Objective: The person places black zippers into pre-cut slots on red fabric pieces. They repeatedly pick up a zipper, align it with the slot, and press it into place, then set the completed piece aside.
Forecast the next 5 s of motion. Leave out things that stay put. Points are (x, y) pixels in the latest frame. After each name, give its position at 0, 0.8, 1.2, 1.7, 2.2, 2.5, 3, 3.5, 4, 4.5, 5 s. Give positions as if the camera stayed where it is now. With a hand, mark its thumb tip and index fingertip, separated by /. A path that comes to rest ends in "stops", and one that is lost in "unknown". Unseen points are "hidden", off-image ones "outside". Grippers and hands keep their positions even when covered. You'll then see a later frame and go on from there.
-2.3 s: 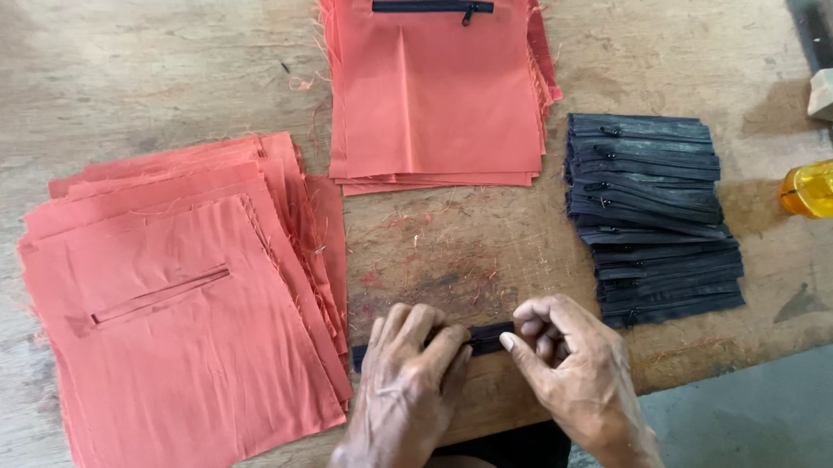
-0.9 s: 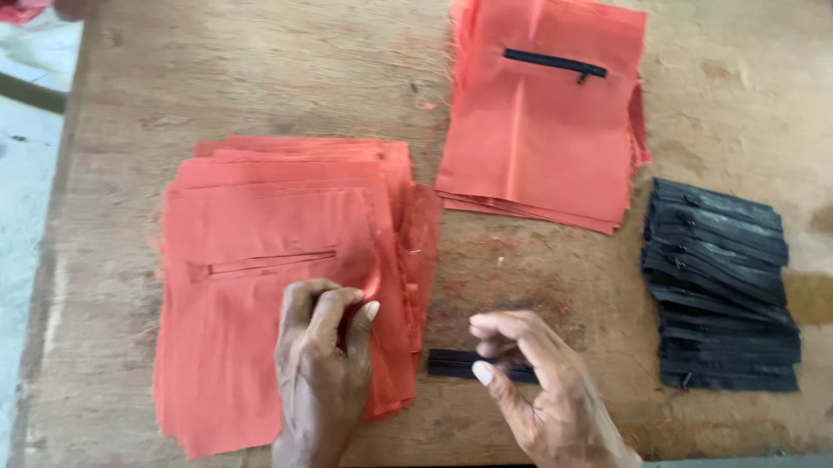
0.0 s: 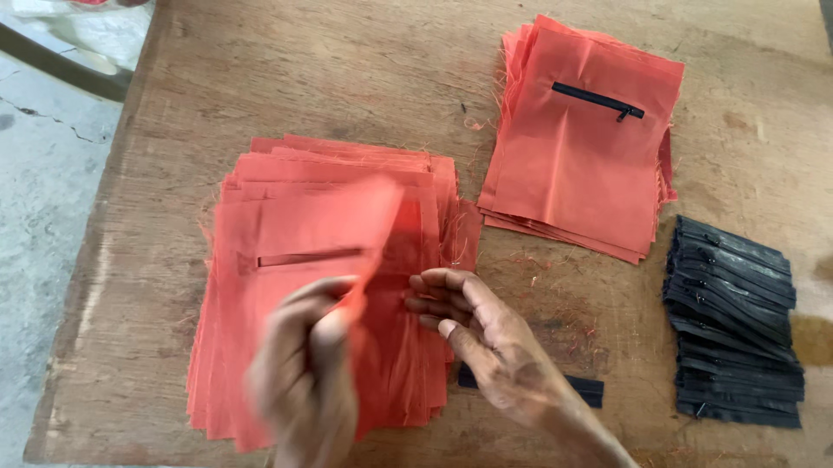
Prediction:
red fabric piece with slot: (306, 299) (583, 287) (672, 442) (537, 461) (505, 459) (507, 458) (505, 450) (498, 444) (499, 450) (513, 445) (517, 442)
left hand: (338, 322)/(336, 319) (391, 324)/(370, 270) (378, 301)/(358, 242) (418, 440)/(419, 420) (401, 417)/(420, 412) (404, 417)/(416, 412) (403, 414)/(411, 405) (387, 412)/(395, 395) (386, 421)/(396, 408) (409, 412)/(414, 401) (421, 412)/(426, 404)
right hand: (443, 326)/(425, 280) (662, 316)/(667, 281) (743, 394)/(746, 368) (622, 444)/(620, 426) (570, 435)/(584, 419) (570, 434)/(585, 420) (582, 431)/(592, 417) (576, 429)/(588, 418) (575, 439)/(587, 423) (582, 432)/(601, 418) (590, 434)/(606, 417)

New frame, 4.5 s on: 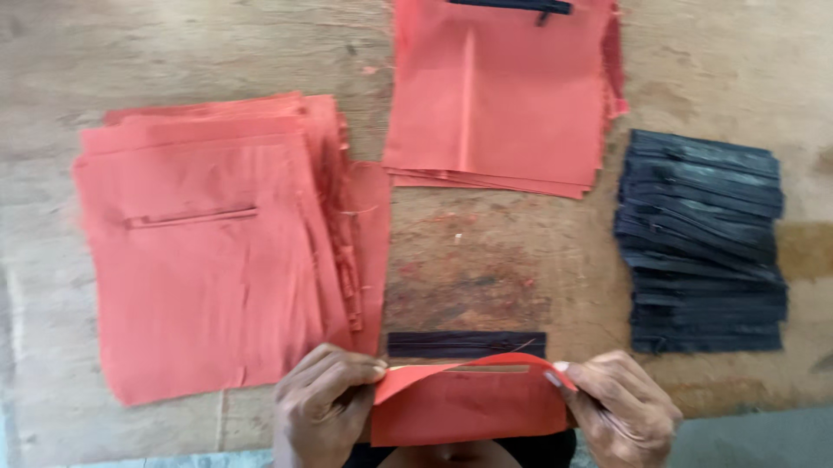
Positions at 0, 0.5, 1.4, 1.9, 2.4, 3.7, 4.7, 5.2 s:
red fabric piece with slot: (469, 400) (470, 398) (464, 391) (465, 386) (464, 382) (458, 372) stops
left hand: (375, 377)/(373, 369) (385, 377)/(384, 371) (381, 363)/(367, 357) (381, 358)/(366, 353) (381, 356)/(370, 350) (394, 345)/(367, 326) (397, 344)/(373, 315) (404, 344)/(384, 312)
right hand: (553, 374)/(568, 361) (564, 374)/(577, 358) (554, 360)/(563, 347) (549, 355)/(558, 341) (541, 354)/(570, 324) (495, 353)/(493, 337) stops

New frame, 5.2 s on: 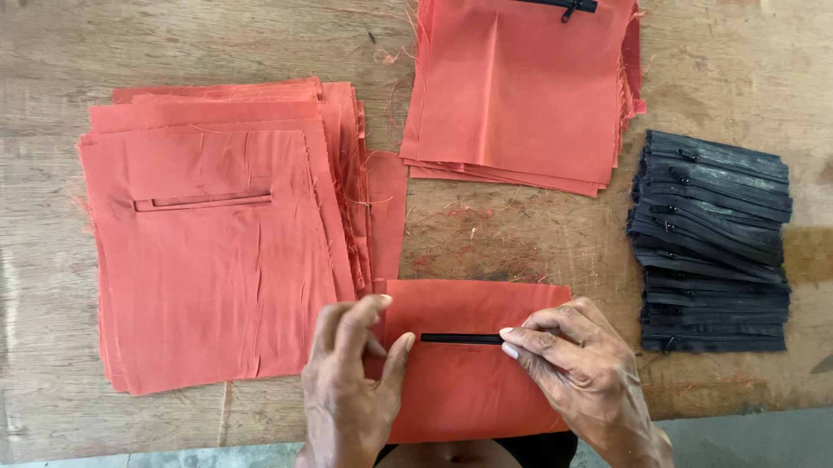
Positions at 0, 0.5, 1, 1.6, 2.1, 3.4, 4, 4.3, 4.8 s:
left hand: (409, 340)/(391, 306) (396, 364)/(421, 324) (405, 353)/(420, 323) (466, 360)/(477, 333) (484, 365)/(485, 340) (521, 379)/(521, 371) (526, 357)/(526, 339) (522, 364)/(518, 352) (511, 372)/(516, 367)
right hand: (507, 348)/(506, 331) (589, 326)/(581, 297) (541, 354)/(534, 312) (562, 357)/(562, 303) (597, 352)/(577, 315) (546, 358)/(534, 312) (538, 341)/(547, 301) (539, 348)/(534, 305) (542, 356)/(520, 308)

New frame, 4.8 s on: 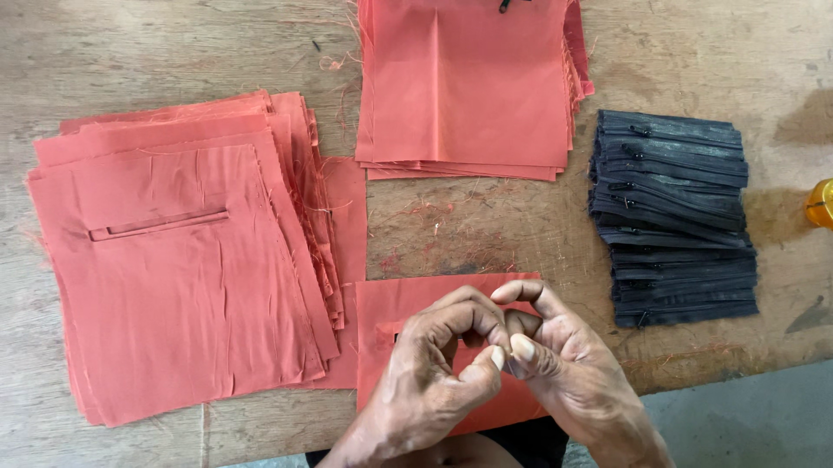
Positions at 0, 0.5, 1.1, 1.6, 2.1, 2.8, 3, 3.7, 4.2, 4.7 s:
left hand: (491, 363)/(496, 357) (504, 345)/(502, 326) (504, 372)/(507, 353) (405, 285)/(397, 297) (439, 343)/(450, 319) (467, 355)/(483, 324) (465, 357)/(478, 326) (398, 337)/(398, 314) (447, 357)/(463, 328) (442, 344)/(446, 260)
right hand: (522, 343)/(499, 298) (520, 327)/(515, 285) (515, 338)/(494, 297) (539, 324)/(512, 297) (480, 370)/(492, 323) (491, 344)/(503, 285) (494, 343)/(502, 279) (481, 405)/(502, 319) (500, 357)/(498, 325) (520, 337)/(516, 315)

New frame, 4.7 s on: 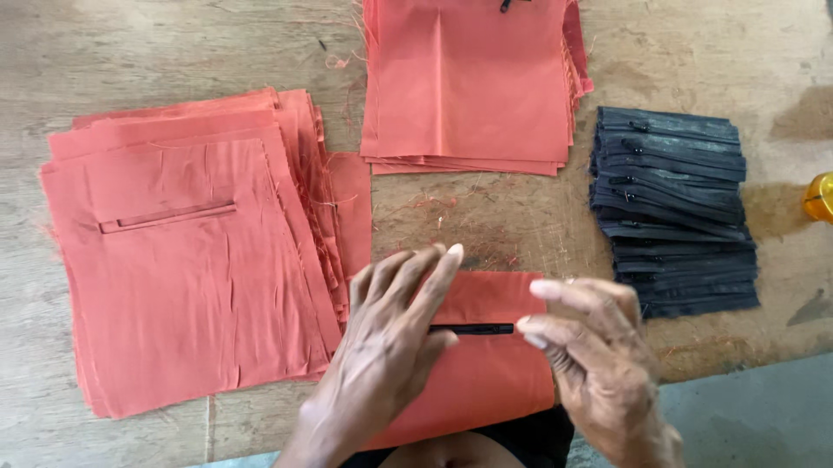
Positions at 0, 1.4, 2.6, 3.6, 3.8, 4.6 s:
black zipper: (458, 329) (494, 341) (501, 293) (477, 0) outside outside
red fabric piece with slot: (459, 356) (488, 369) (509, 352) (474, 58) (464, 57) (464, 57)
black zipper: (692, 306) (692, 306) (692, 306) (692, 306) (692, 306) (663, 313)
left hand: (446, 339)/(450, 254) (468, 356)/(489, 302) (435, 307)/(428, 286) (475, 182)/(457, 122) (477, 183)/(455, 126) (594, 296)/(636, 271)
right hand: (524, 332)/(520, 310) (509, 320)/(499, 303) (561, 285)/(561, 267) (543, 21)/(547, 2) (551, 11)/outside (648, 321)/(649, 301)

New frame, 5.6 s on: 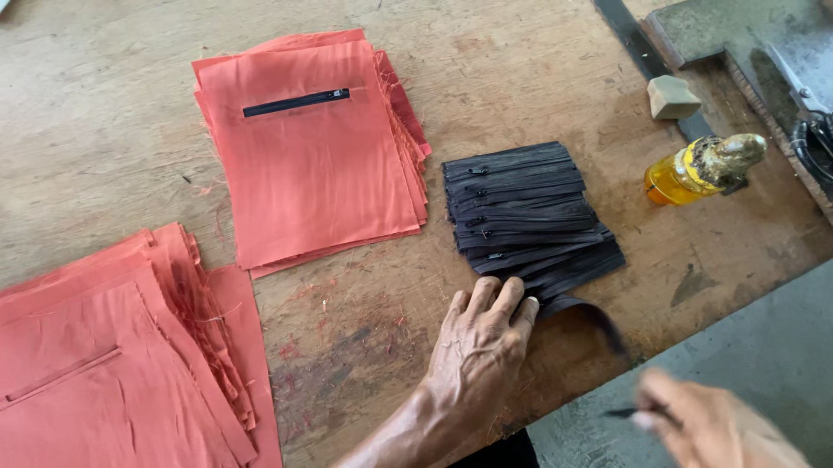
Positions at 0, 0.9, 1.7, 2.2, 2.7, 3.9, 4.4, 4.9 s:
black zipper: (638, 415) (500, 354) (390, 397) (393, 397) (396, 396) (383, 405) stops
red fabric piece with slot: (98, 403) (98, 403) (98, 403) (98, 403) (98, 403) outside (326, 301) (356, 299)
left hand: (512, 339)/(527, 298) (482, 376)/(448, 344) (428, 398)/(415, 379) (422, 398)/(416, 383) (368, 406)/(358, 394) (177, 442)/(187, 420) (252, 305)/(209, 276) (277, 307)/(263, 265)
right hand: (649, 422)/(659, 416) (513, 338)/(516, 316) (455, 373)/(461, 353) (473, 370)/(475, 349) (475, 367)/(476, 340) (241, 353)/(202, 329) (377, 252)/(361, 227) (415, 231)/(409, 213)

